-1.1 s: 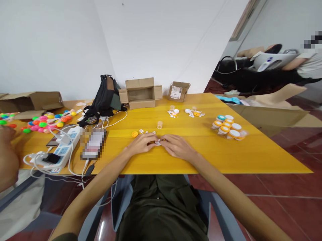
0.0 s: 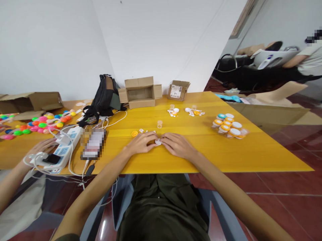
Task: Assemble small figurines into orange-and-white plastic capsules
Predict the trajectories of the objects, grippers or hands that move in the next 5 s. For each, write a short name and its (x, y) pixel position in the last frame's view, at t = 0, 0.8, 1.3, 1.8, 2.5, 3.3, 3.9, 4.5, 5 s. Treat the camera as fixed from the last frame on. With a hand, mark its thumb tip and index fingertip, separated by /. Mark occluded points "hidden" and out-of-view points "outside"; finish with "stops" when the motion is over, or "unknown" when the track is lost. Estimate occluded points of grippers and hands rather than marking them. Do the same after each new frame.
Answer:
left hand: (157, 144)/(158, 143) (147, 136)/(149, 134) (150, 136)/(151, 133) (154, 131)/(151, 132) (153, 130)/(150, 132) (153, 129)/(150, 133) (156, 131)/(151, 133) stops
right hand: (163, 143)/(158, 144) (154, 134)/(151, 136) (155, 133)/(154, 134) (151, 134)/(152, 133) stops

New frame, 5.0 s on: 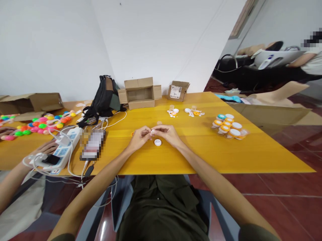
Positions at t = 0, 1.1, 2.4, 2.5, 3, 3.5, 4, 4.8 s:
small white figurine body: (152, 133) (157, 128) (154, 131) (153, 131) (153, 131) stops
small white figurine head: hidden (142, 131) (150, 131) stops
left hand: (156, 133)/(150, 136) (142, 133)/(144, 133) (151, 133)/(153, 132) (151, 133)/(154, 132) (152, 133)/(154, 132) (153, 134)/(154, 132) (154, 136)/(154, 132) (155, 133)/(152, 133)
right hand: (151, 133)/(150, 132) (156, 127)/(156, 126) (152, 132)/(153, 130) (152, 132)/(153, 131) stops

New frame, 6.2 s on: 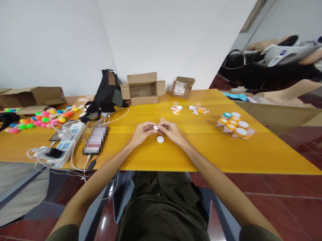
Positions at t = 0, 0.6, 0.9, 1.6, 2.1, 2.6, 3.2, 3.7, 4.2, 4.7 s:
small white figurine body: (156, 128) (154, 127) (154, 128) (156, 128) (157, 128) (156, 127) (161, 125) (160, 135) (163, 129) (166, 128)
left hand: (159, 132)/(157, 127) (158, 129)/(154, 130) (157, 129)/(155, 131) (158, 131)/(156, 131) (158, 130)/(156, 132) (156, 129)/(155, 131) (162, 140)/(158, 131) (161, 142)/(158, 139) (159, 141)/(160, 137) (141, 133)/(139, 128)
right hand: (155, 127)/(157, 130) (154, 128)/(153, 128) (152, 130)/(154, 130) (154, 128)/(156, 129) (156, 127)/(156, 128) (156, 129)/(156, 128) (160, 125)/(158, 124) (156, 137)/(158, 137) (161, 129)/(160, 131) (165, 129)/(163, 130)

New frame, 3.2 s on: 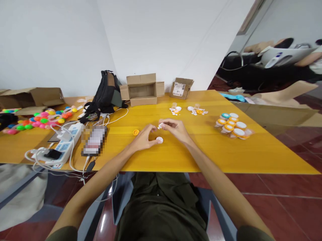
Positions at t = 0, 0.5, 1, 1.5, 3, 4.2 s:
orange round capsule cap: (136, 132) (136, 132) (136, 132) (137, 131) (156, 134) (156, 136)
small white figurine body: (160, 126) (159, 135) (162, 129) (165, 129) hidden hidden
left hand: (161, 141)/(157, 132) (160, 142)/(157, 140) (158, 142)/(159, 138) (140, 134)/(139, 128) (157, 139)/(156, 132) (157, 140)/(156, 132)
right hand: (159, 126)/(158, 125) (155, 137)/(157, 138) (160, 129)/(159, 132) (164, 129)/(162, 130) (155, 141)/(155, 138) (155, 136)/(155, 135)

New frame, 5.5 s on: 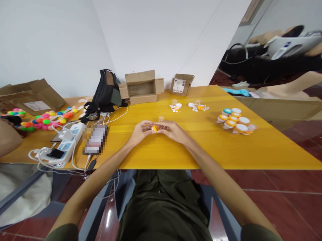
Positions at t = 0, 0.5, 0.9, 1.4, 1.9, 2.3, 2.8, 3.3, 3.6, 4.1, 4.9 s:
small white figurine body: hidden hidden hidden hidden hidden hidden hidden (163, 123) (163, 123) (158, 126) (156, 128)
left hand: (157, 132)/(153, 125) (155, 128)/(154, 124) (154, 126)/(155, 125) (157, 131)/(156, 126) (158, 133)/(156, 127) (160, 135)/(156, 128) (156, 132)/(155, 126) stops
right hand: (156, 131)/(151, 127) (155, 131)/(152, 126) (154, 131)/(151, 128) (155, 131)/(152, 128) (156, 131)/(153, 129) (154, 130)/(155, 132) (159, 126)/(158, 126) (161, 125)/(159, 122) (158, 126)/(161, 122) (155, 128)/(155, 127) (155, 129)/(150, 128)

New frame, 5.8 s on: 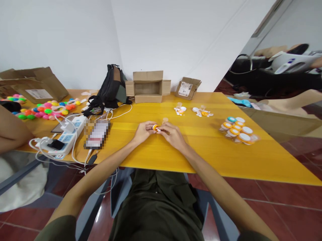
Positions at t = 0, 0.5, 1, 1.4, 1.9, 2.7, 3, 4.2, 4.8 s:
right hand: (157, 131)/(153, 132) (157, 130)/(154, 132) (156, 130)/(156, 131) (158, 127)/(158, 128) (159, 124)/(164, 136) (158, 128)/(157, 131) (162, 124)/(158, 126) (156, 131)/(159, 125) (156, 131)/(156, 128)

